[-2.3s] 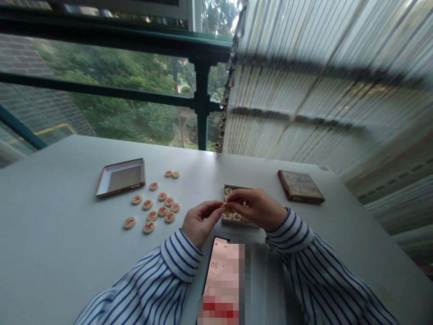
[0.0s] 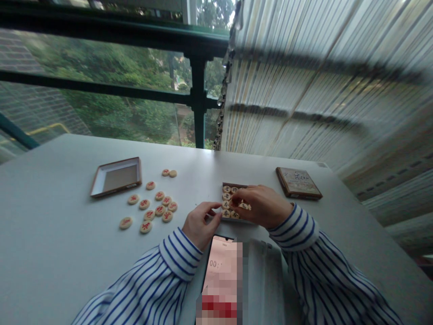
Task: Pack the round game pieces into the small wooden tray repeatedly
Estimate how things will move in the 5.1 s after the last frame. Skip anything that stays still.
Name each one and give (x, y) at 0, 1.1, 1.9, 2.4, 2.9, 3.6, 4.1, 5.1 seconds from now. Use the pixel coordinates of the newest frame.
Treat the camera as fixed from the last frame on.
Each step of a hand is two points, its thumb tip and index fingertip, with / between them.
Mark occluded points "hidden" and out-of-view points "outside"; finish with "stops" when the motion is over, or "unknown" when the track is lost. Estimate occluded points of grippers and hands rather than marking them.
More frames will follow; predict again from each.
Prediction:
right hand: (234, 206)/(233, 205) (234, 211)/(236, 208) (236, 212)/(235, 208) (237, 214)/(235, 212) (239, 214)/(236, 213) (238, 215)/(236, 214) (237, 215)/(236, 211) (247, 206)/(242, 204)

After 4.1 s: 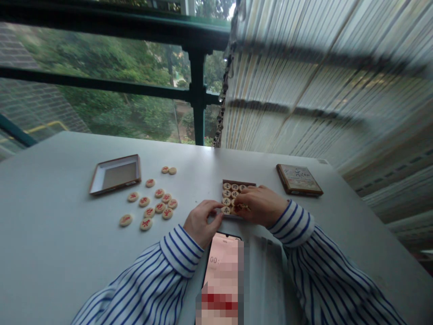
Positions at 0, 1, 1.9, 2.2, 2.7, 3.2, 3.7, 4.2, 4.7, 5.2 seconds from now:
left hand: (221, 214)/(225, 207) (221, 214)/(224, 207) (219, 211)/(221, 204) (219, 211)/(221, 208) (204, 208)/(205, 205) (169, 210)/(170, 203) (169, 213)/(170, 203) (168, 215)/(169, 206) (169, 213)/(170, 207) (168, 214)/(168, 201)
right hand: (237, 212)/(237, 208) (247, 203)/(243, 201) (243, 190)/(241, 191) (240, 193)/(239, 194) (236, 194)/(233, 195) (227, 197)/(224, 197) (202, 203)/(199, 203) (187, 212)/(184, 210) stops

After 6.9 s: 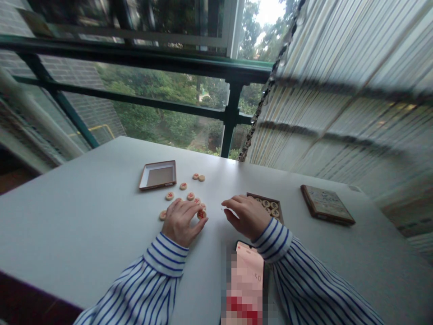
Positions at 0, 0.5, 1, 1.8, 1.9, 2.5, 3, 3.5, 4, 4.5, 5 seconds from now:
round wooden game piece with red character: (202, 214) (209, 218) (221, 218) (245, 207) (245, 208) (248, 212) (249, 212) (249, 214) (249, 214) (248, 211) (247, 209)
left hand: (205, 217)/(204, 209) (211, 220)/(210, 213) (222, 221)/(220, 215) (247, 211)/(246, 205) (248, 212)/(247, 205) (250, 216)/(250, 208) (252, 219)/(251, 209) (246, 214)/(248, 209) (247, 213)/(248, 211) (245, 209)/(244, 207) (245, 208)/(243, 206)
right hand: (227, 211)/(222, 207) (248, 208)/(242, 202) (256, 206)/(251, 201) (259, 205)/(257, 205) (260, 205)/(257, 205) (255, 212)/(251, 211) (253, 213)/(250, 213) (254, 213)/(249, 212) (254, 213)/(248, 212) (254, 211)/(248, 208) (253, 210)/(247, 207)

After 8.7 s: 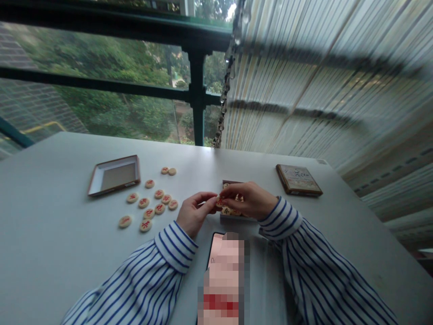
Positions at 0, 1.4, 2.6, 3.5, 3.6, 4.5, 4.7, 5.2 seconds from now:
right hand: (224, 201)/(219, 199) (223, 204)/(221, 200) (229, 207)/(228, 205) (228, 208)/(228, 207) (228, 209)/(228, 208) (229, 211)/(228, 211) stops

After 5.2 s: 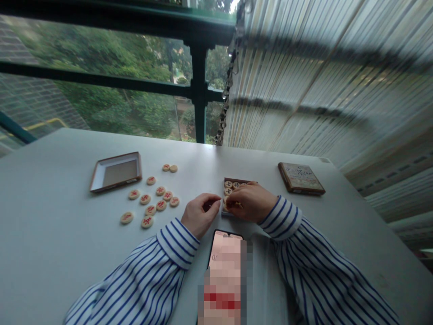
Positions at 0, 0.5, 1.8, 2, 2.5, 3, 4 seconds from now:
left hand: (220, 203)/(222, 200) (220, 203)/(221, 200) (219, 202)/(221, 200) (219, 202)/(220, 199) (212, 204)/(214, 201) (179, 212)/(180, 208) (150, 218)/(150, 208)
right hand: (230, 208)/(230, 209) (231, 208)/(231, 208) (246, 180)/(244, 182) (247, 179)/(244, 180) (245, 182)/(242, 182) (232, 193)/(230, 192) (186, 205)/(186, 208)

